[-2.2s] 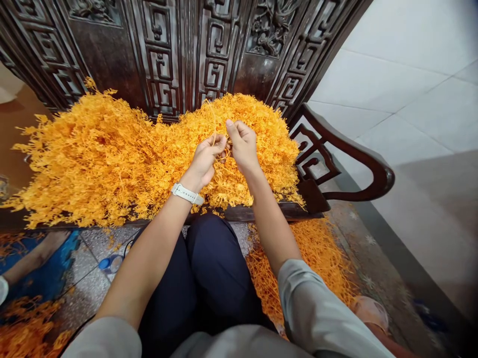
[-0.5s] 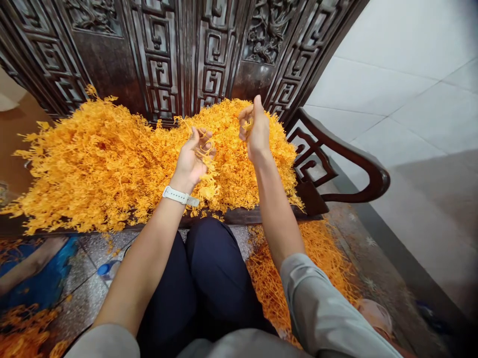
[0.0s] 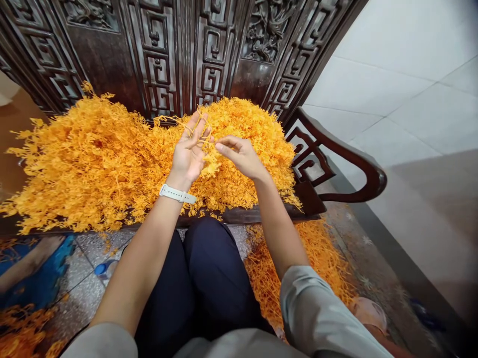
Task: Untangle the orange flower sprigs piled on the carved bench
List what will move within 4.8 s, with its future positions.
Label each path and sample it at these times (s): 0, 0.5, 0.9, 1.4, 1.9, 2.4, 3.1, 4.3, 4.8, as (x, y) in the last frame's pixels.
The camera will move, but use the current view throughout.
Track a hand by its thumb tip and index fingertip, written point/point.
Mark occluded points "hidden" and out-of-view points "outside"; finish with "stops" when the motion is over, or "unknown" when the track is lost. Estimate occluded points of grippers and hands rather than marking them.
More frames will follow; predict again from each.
long branching orange flower sprig: (205, 149) (216, 153) (232, 153) (222, 160) (237, 172) (227, 177) (231, 170) (248, 165) (255, 162)
left hand: (204, 130)/(201, 114) (215, 139)/(209, 124) (202, 135)/(199, 132) (212, 146)/(209, 140) unknown
right hand: (216, 144)/(213, 148) (219, 142)/(223, 146) (238, 138)/(240, 143) (221, 140)/(232, 148) (235, 145)/(236, 151) (226, 150)/(220, 147) (236, 154)/(233, 155) (234, 163)/(231, 165) (239, 157)/(236, 161)

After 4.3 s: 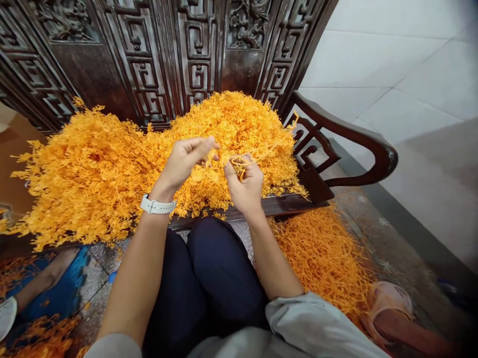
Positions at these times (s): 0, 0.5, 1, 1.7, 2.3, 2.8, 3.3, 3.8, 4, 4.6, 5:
long branching orange flower sprig: (241, 162) (248, 158) (247, 151) (239, 157) (233, 158) (241, 155) (247, 158) (258, 155) (255, 158) (245, 161) (249, 168)
left hand: (211, 139)/(215, 152) (234, 148)/(227, 161) (231, 144)/(223, 164) (221, 141)/(214, 168) (231, 136)/(218, 166) unknown
right hand: (226, 162)/(224, 165) (230, 155)/(228, 160) (237, 142)/(233, 151) (236, 140)/(232, 163) (243, 130)/(242, 156) (250, 133)/(241, 153) (261, 137)/(251, 161) (258, 136)/(250, 158) (245, 143)/(241, 163) (237, 147)/(234, 165) (253, 142)/(238, 166)

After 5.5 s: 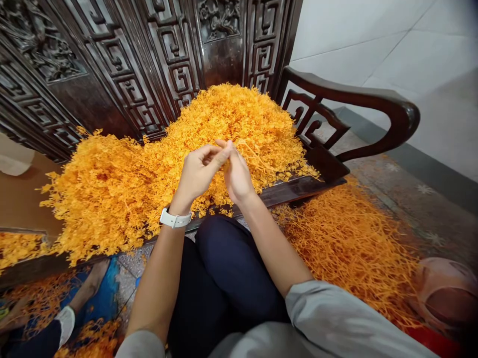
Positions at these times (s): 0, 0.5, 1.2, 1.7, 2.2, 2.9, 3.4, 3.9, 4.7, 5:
long branching orange flower sprig: (235, 151) (210, 163) (219, 158) (228, 169) (216, 161) (220, 170) (233, 168) (229, 179) (173, 162) (161, 144)
left hand: (228, 149)/(228, 155) (200, 136)/(206, 149) (213, 148)/(205, 135) (228, 144)/(229, 163) (208, 134)/(212, 150) (218, 147)/(212, 165) (231, 152)/(225, 172) (234, 142)/(223, 170) (161, 138)/(164, 160) (158, 136)/(165, 162)
right hand: (229, 141)/(214, 144) (226, 143)/(220, 149) (228, 139)/(224, 157) (232, 140)/(235, 152) (233, 147)/(229, 149) (243, 138)/(231, 147) (240, 147)/(229, 156) (235, 148)/(236, 169) (217, 118)/(225, 119) (218, 132)/(208, 148)

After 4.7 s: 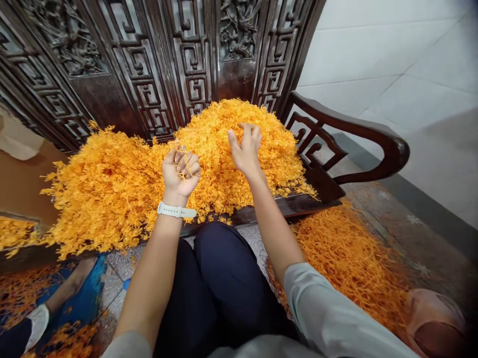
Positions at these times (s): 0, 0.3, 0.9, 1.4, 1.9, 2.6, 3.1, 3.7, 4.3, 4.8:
long branching orange flower sprig: (183, 164) (175, 146) (230, 197) (231, 205) (221, 204) (224, 201) (225, 211) (226, 206) (203, 206) (209, 185)
left hand: (175, 140)/(175, 162) (173, 139)/(176, 163) (231, 163)/(224, 166) (236, 156)/(225, 156) (238, 156)/(228, 168) (235, 151)/(229, 161) (241, 153)/(229, 172) (240, 153)/(230, 171) (190, 135)/(194, 154) (183, 136)/(199, 143)
right hand: (230, 129)/(236, 131) (230, 143)/(217, 155) (239, 135)/(232, 145) (240, 143)/(238, 163) (243, 140)/(236, 163) (238, 145)/(233, 162) (246, 142)/(234, 159) (244, 141)/(238, 163) (250, 136)/(247, 163) (234, 103)/(237, 114)

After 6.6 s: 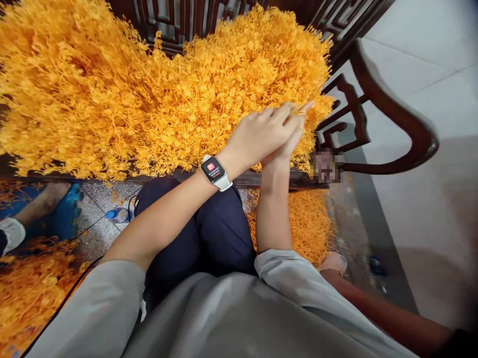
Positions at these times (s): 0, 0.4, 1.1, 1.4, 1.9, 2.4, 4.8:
long branching orange flower sprig: hidden (269, 134) (260, 157) (235, 121) (213, 138) (270, 149) hidden
left hand: (286, 124)/(291, 131) (299, 101)/(286, 113) (284, 65)/(274, 93) (234, 38)/(244, 58) (184, 34)/(192, 49) outside/(210, 45) unknown

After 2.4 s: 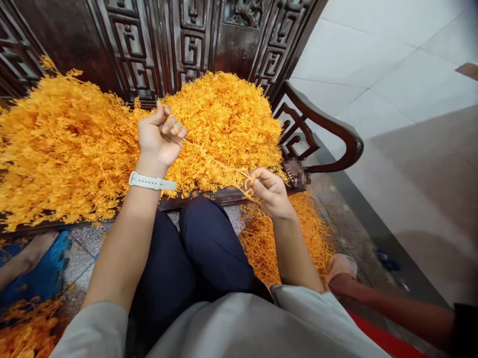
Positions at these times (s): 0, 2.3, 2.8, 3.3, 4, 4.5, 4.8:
small orange flower sprig: hidden hidden hidden hidden (146, 90) (174, 115) (212, 108)

